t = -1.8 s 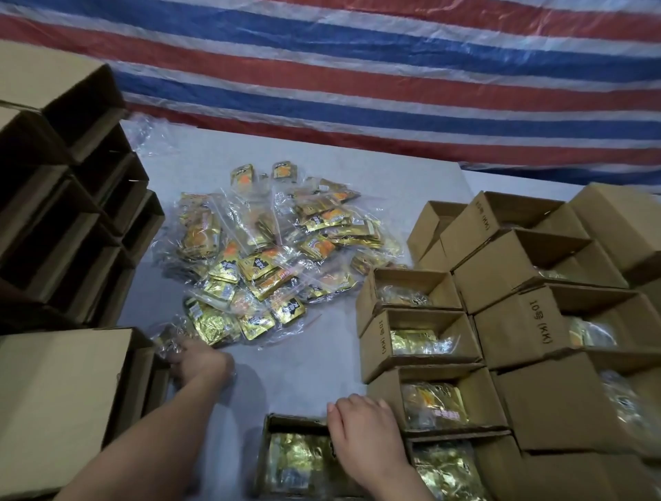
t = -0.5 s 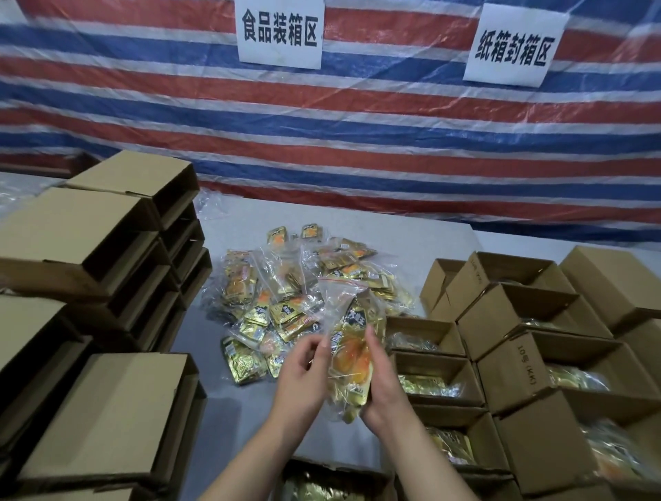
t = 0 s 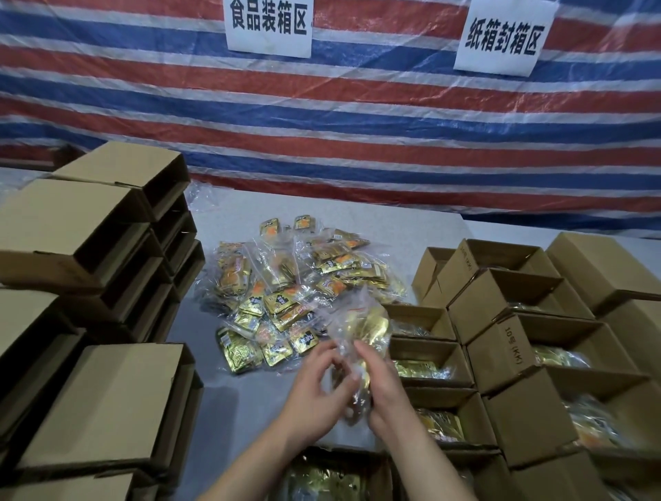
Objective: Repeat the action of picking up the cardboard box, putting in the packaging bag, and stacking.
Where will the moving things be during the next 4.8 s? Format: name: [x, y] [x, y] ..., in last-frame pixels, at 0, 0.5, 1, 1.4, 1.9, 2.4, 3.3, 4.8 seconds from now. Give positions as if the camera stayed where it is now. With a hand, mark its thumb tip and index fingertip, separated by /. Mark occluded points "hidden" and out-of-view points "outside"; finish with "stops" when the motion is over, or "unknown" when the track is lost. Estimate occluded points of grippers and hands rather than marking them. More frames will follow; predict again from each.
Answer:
open cardboard box: [333, 477] [327, 485] [321, 476] [329, 480] [333, 482] [328, 479] [316, 483] outside
clear bag of gold snack packets: [359, 349] [358, 433] [321, 462] [322, 478] [325, 472] outside stops
left hand: [356, 373]/[353, 369] [298, 436]/[299, 445] [289, 423]/[294, 440] [296, 430]/[301, 445] [297, 429]/[300, 446] [296, 429]/[301, 445] [270, 444]/[278, 441] outside
right hand: [346, 346]/[339, 342] [336, 450]/[344, 419] [311, 474]/[295, 445] [311, 487]/[309, 465] [292, 482]/[294, 467] [337, 440]/[334, 439] [361, 450]/[353, 433] outside

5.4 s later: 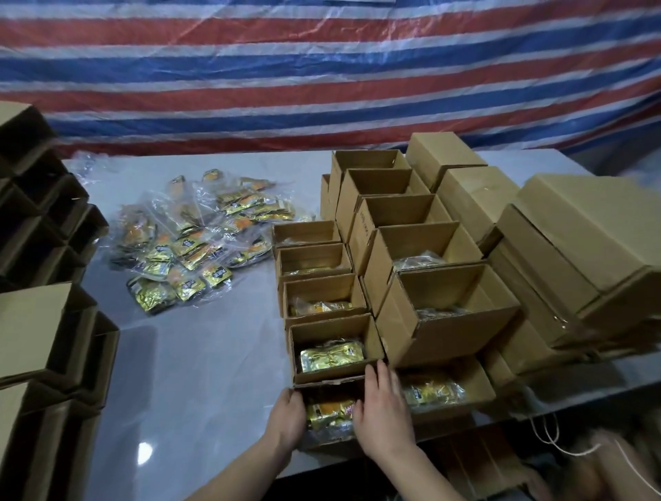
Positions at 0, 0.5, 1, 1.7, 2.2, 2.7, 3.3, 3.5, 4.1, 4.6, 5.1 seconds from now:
open cardboard box: [17, 207] [17, 207] [17, 207] [17, 207] [17, 207] outside outside outside [134, 244] [178, 300] [169, 301]
left hand: [294, 389]/[307, 393] [295, 390]/[298, 385] [317, 370]/[308, 378] [205, 290]/[208, 289] [49, 265]/[42, 257] outside outside outside [153, 262]/[159, 261] [184, 313]/[186, 310] [165, 272]/[171, 273]
right hand: [354, 393]/[368, 356] [339, 394]/[360, 355] [335, 379]/[356, 341] [263, 300]/[270, 289] [183, 287]/[185, 288] [60, 213]/[70, 208] [66, 156]/[78, 146] [62, 110]/[85, 82] [235, 255]/[224, 257] [243, 305]/[240, 298] [221, 302]/[229, 296]

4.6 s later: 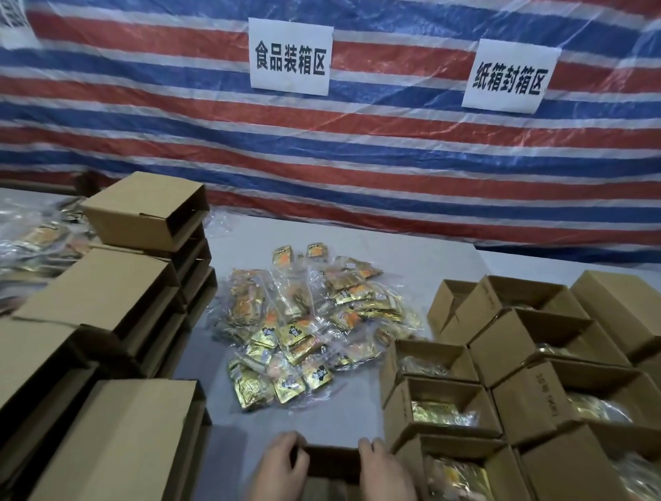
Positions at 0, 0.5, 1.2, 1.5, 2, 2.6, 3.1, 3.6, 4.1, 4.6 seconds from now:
open cardboard box: [330, 475] [321, 476] hidden hidden hidden [334, 498] [334, 498] outside [322, 492] [324, 490]
clear bag of gold snack packets: [353, 295] [353, 295] [353, 295] [353, 296] [340, 320] [392, 380] [358, 435] [309, 487] [311, 498] [306, 491]
left hand: [303, 452]/[306, 448] [285, 384]/[288, 383] [362, 334]/[342, 306] [339, 329]/[340, 298] [313, 348]/[326, 311] [393, 406]/[380, 347] [291, 449]/[283, 429] [290, 453]/[302, 449] [290, 454]/[294, 443] [292, 448]/[293, 435]
right hand: [368, 456]/[360, 438] [350, 452]/[349, 434] [344, 405]/[348, 390] [361, 388]/[366, 371] [347, 328]/[332, 338] [381, 352]/[385, 343] [325, 425]/[344, 376] outside/[300, 474] outside/[305, 464] [322, 474]/[331, 489]

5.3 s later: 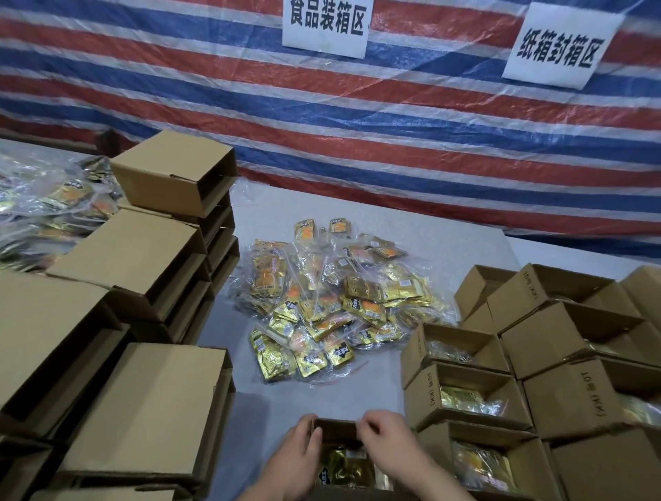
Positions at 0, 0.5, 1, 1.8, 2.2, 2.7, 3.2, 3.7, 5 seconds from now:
open cardboard box: [351, 462] [355, 438] [361, 416] [356, 420] [367, 439] [367, 439] [364, 463] [365, 466] [363, 459]
clear bag of gold snack packets: [364, 296] [364, 296] [366, 296] [366, 304] [396, 298] [420, 336] [371, 403] [346, 461] [492, 316]
left hand: [321, 424]/[325, 416] [342, 342]/[336, 329] [372, 323]/[379, 277] [372, 327]/[363, 303] [431, 309]/[401, 285] [409, 280]/[411, 275] [326, 410]/[329, 407] [323, 415]/[330, 422] [334, 427]/[327, 409]
right hand: [356, 419]/[363, 443] [363, 419]/[371, 410] [370, 404]/[373, 411] [370, 409]/[378, 414] [419, 328]/[405, 322] [413, 319]/[397, 301] [356, 436]/[356, 384] [347, 484]/[338, 436] [411, 439]/[411, 406]

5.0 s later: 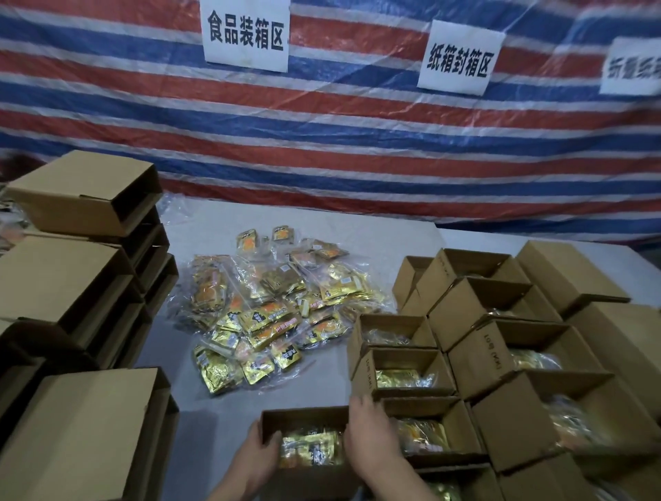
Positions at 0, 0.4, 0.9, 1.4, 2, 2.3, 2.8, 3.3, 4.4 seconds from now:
open cardboard box: [308, 450] [297, 437] [380, 301] [411, 304] [411, 308] [409, 307] [417, 305] stops
open cardboard box: [86, 192] [86, 192] [86, 192] [86, 192] [86, 192] [86, 192] [86, 192] [89, 196] [292, 333]
left hand: [279, 425]/[272, 410] [251, 409]/[252, 393] [339, 268]/[337, 265] [374, 280]/[368, 281] [379, 283]/[363, 283] [381, 272]/[355, 276] [225, 222]/[226, 223] [142, 204]/[108, 175] [255, 303]/[268, 296]
right hand: [351, 422]/[349, 392] [354, 419]/[346, 389] [430, 288]/[426, 276] [458, 287]/[451, 268] [455, 289]/[449, 273] [447, 286]/[445, 268] [316, 249]/[316, 237] [241, 236]/[248, 215] [331, 297]/[326, 293]

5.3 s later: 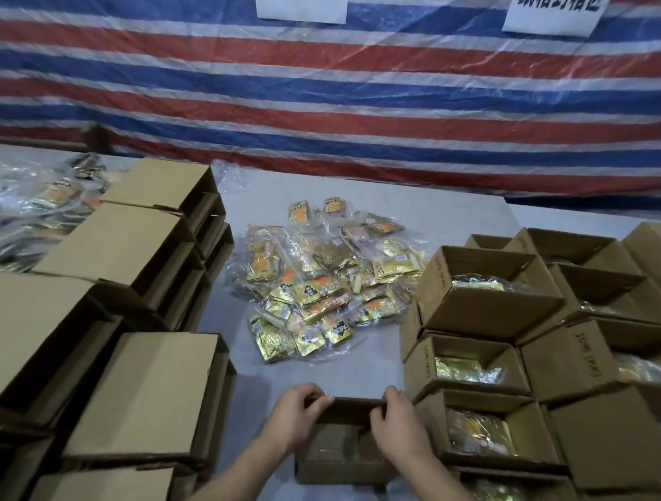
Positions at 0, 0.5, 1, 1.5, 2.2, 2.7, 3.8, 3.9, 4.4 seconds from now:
open cardboard box: [344, 442] [342, 449] [346, 438] [345, 430] [352, 452] [352, 452] [348, 469] stops
clear bag of gold snack packets: [320, 296] [320, 296] [330, 294] [328, 292] [396, 299] [417, 353] [344, 464] [345, 470] [325, 467]
left hand: [333, 395]/[328, 404] [331, 307]/[316, 296] [331, 323]/[316, 290] [314, 311]/[314, 298] [377, 327]/[385, 294] [328, 354]/[321, 340] [312, 400]/[315, 420] [314, 402]/[315, 422] [313, 406]/[312, 427]
right hand: [375, 402]/[378, 404] [382, 414]/[382, 407] [386, 417]/[385, 409] [382, 413]/[383, 408] [388, 302]/[375, 294] [410, 332]/[394, 325] [344, 473]/[339, 452] [342, 477]/[336, 458] [324, 486]/[316, 432]

